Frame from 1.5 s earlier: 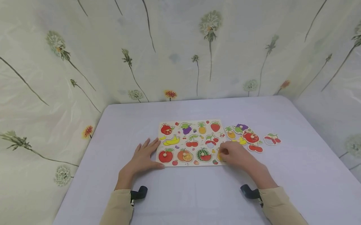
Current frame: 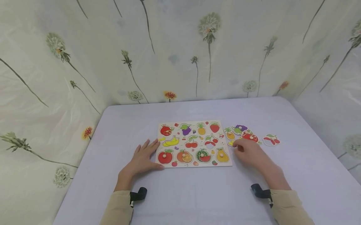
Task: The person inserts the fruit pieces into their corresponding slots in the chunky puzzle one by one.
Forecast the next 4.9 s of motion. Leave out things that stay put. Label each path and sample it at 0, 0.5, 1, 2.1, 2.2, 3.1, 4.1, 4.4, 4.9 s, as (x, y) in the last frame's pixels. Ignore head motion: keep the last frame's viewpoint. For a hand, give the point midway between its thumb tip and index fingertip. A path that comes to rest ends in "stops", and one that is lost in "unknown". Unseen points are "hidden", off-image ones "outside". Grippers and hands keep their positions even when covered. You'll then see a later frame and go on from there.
right hand: (238, 148) (251, 146) (257, 148) (254, 144) (254, 145) (258, 143) (256, 145) (256, 144) (254, 144)

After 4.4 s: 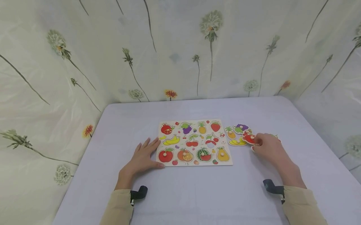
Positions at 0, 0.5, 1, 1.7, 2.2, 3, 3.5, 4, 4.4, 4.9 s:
red cherries puzzle piece: (254, 148) (252, 147) (247, 146) (235, 147) (226, 147) (212, 144) (203, 142) (194, 141) (191, 143) (191, 143)
right hand: (256, 144) (254, 144) (250, 143) (238, 143) (229, 143) (215, 140) (207, 139) (198, 138) (195, 139) (195, 139)

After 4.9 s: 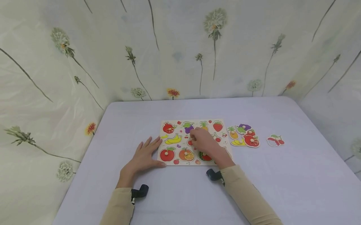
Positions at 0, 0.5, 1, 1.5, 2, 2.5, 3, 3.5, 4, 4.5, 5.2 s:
pineapple puzzle piece: (234, 134) (234, 134) (234, 134) (234, 134) (234, 134) (234, 134) (231, 132) (230, 131) (227, 129) (217, 127) (207, 128)
right hand: (197, 139) (197, 139) (216, 130) (232, 126) (241, 126) (237, 131) (236, 132) (235, 130) (230, 128) (222, 128) (212, 130)

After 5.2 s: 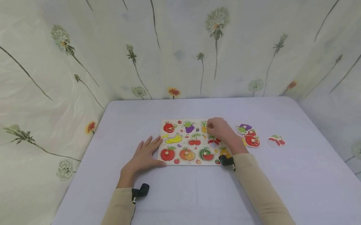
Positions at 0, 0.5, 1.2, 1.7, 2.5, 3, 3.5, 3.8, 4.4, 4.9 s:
purple grapes puzzle piece: hidden hidden hidden hidden hidden (241, 129) (238, 128) (237, 128) (238, 128) (233, 125)
right hand: (213, 129) (210, 128) (208, 127) (210, 127) (239, 121) (244, 128) (242, 127) (241, 127) (242, 127) (236, 126)

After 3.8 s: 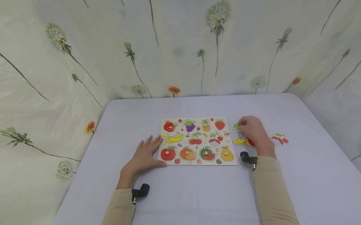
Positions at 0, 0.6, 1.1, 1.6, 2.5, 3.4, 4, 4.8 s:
purple grapes puzzle piece: (239, 127) (240, 126) (235, 124) (223, 124) (203, 125) (190, 126) stops
right hand: (243, 125) (244, 126) (238, 125) (229, 125) (208, 126) (197, 127) (195, 126) (194, 125)

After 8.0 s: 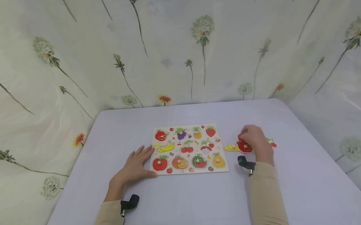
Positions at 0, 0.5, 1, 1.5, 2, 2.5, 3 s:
red strawberry puzzle piece: (241, 136) (240, 135) (236, 132) (227, 131) (219, 130) (214, 130) (210, 131)
right hand: (244, 135) (244, 134) (238, 132) (231, 129) (223, 128) (218, 128) (215, 130)

